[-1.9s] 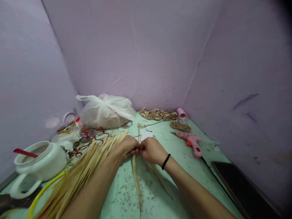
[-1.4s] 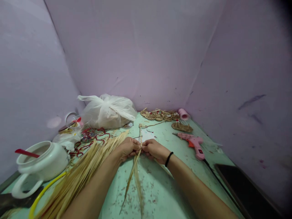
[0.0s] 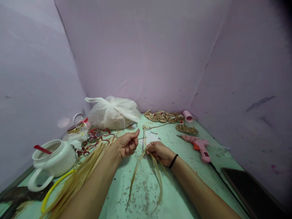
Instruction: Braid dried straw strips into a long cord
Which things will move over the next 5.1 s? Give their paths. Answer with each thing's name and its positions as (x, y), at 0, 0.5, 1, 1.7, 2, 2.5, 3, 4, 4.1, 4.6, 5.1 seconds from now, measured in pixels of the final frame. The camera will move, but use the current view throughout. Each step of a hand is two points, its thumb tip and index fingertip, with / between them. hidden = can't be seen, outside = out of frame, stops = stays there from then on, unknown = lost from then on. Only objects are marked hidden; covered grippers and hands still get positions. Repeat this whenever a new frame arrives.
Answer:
left hand: (139, 130)/(136, 143) (145, 149)/(146, 151) (146, 152)/(146, 154) (146, 151)/(142, 152) (146, 153)/(145, 154) (147, 158)/(146, 158) (144, 151)/(147, 153) (147, 154)/(142, 153) (147, 153)/(143, 153) (144, 156)/(143, 159) (153, 160)/(151, 162)
right hand: (148, 152)/(148, 153) (147, 151)/(148, 151) (149, 153)/(148, 153) (150, 145)/(151, 148) (148, 152)/(147, 154) (148, 153)/(148, 153) (147, 151)/(150, 154) (149, 151)/(151, 156) (151, 146)/(151, 150) (148, 156)/(151, 158) (150, 157)/(151, 156)

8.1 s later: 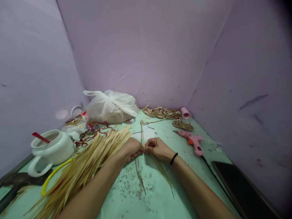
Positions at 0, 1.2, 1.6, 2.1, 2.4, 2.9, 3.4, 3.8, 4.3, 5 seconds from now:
dried straw strip: hidden hidden hidden hidden hidden hidden hidden hidden (108, 154) (116, 153)
left hand: (144, 151)/(142, 151) (140, 151)/(139, 154) (148, 157)/(146, 157) (142, 151)/(142, 153) (143, 151)/(140, 152) (141, 151)/(137, 151) (141, 150)/(137, 151) (137, 152)/(136, 155) (116, 135)/(116, 136) (128, 134)/(128, 136)
right hand: (148, 150)/(146, 151) (145, 151)/(146, 152) (145, 152)/(146, 151) (144, 151)/(146, 152) (146, 150)/(146, 152) (144, 154)/(143, 156) (143, 147)/(143, 148) (143, 152)/(144, 153) (141, 152)/(142, 153) (142, 150)/(143, 150)

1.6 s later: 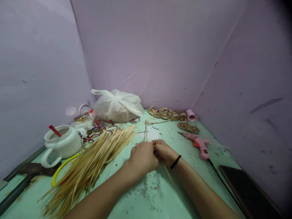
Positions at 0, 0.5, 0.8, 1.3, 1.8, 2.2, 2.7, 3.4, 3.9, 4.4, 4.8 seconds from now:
dried straw strip: hidden hidden hidden hidden hidden hidden (113, 150) (122, 150) (125, 157) (124, 161) (126, 166)
left hand: (153, 156)/(151, 156) (147, 150)/(147, 152) (148, 150)/(145, 150) (146, 150)/(143, 150) (147, 148)/(143, 149) (143, 150)/(141, 153) (122, 133)/(122, 134) (134, 132)/(134, 134) (136, 150)/(137, 151) (136, 147)/(137, 149) (140, 152)/(141, 154)
right hand: (150, 151)/(151, 150) (149, 150)/(151, 151) (150, 149)/(151, 151) (148, 153)/(148, 155) (148, 146)/(148, 147) (148, 151)/(150, 152) (146, 151)/(147, 152) (147, 148)/(148, 149) stops

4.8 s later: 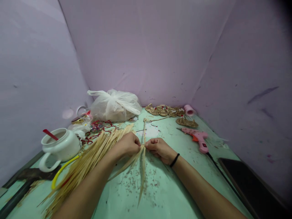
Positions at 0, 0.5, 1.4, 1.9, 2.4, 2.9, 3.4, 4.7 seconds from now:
dried straw strip: (125, 165) (155, 181) (161, 181) (159, 181) (169, 178) (166, 186) (167, 187) (175, 173)
left hand: (139, 150)/(140, 152) (144, 148)/(144, 152) (147, 149)/(146, 150) (147, 148)/(143, 149) (146, 147)/(142, 149) (145, 150)/(142, 152) (144, 149)/(140, 148) (146, 151)/(146, 152)
right hand: (145, 147)/(147, 148) (145, 147)/(147, 147) (144, 145)/(145, 148) (145, 146)/(148, 148) (145, 148)/(147, 150) (149, 148)/(151, 151) (146, 154)/(145, 158) (150, 156)/(147, 150)

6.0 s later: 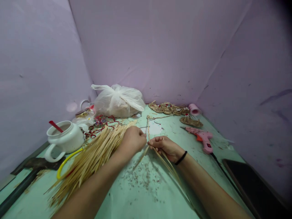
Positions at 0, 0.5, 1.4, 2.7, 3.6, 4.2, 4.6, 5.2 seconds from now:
dried straw strip: (177, 176) (182, 179) (130, 181) (138, 191) (132, 194) (121, 182) (140, 185) (170, 190)
left hand: (147, 140)/(146, 144) (149, 147)/(147, 148) (147, 147)/(145, 146) (149, 148)/(151, 152) (147, 151)/(144, 151) (146, 153)/(145, 155) (151, 165)/(152, 162) (146, 153)/(146, 154)
right hand: (149, 146)/(150, 146) (149, 148)/(150, 146) (152, 140)/(153, 145) (150, 150)/(152, 152) (146, 155)/(148, 160) (147, 150)/(151, 154) (149, 152)/(150, 152) (149, 150)/(149, 152)

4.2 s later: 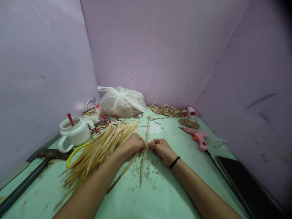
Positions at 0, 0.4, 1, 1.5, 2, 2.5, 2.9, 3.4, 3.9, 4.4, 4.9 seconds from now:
dried straw strip: (124, 172) (141, 175) (167, 179) (162, 179) (160, 171) (159, 169) (158, 171) (161, 177) (160, 176) (157, 177) (138, 175)
dried straw strip: hidden (128, 147) (128, 147) (128, 147) (128, 147) (133, 142) (174, 158) (174, 164) (174, 167) (170, 174) (159, 175)
left hand: (146, 147)/(145, 150) (151, 157)/(152, 156) (147, 148)/(147, 148) (149, 146)/(146, 146) (149, 145)/(149, 148) (150, 149)/(150, 149) (148, 144)/(146, 145) (150, 144)/(148, 146) (149, 146)/(149, 148) (150, 145)/(149, 147) (151, 145)/(151, 146)
right hand: (148, 145)/(152, 148) (150, 147)/(150, 147) (149, 145)/(150, 147) (154, 146)/(157, 148) (143, 132)/(146, 138) (138, 122)/(141, 123) (157, 139)/(161, 142) (152, 144)/(154, 148) (154, 147)/(154, 150) (153, 147)/(152, 145) (149, 144)/(149, 146)

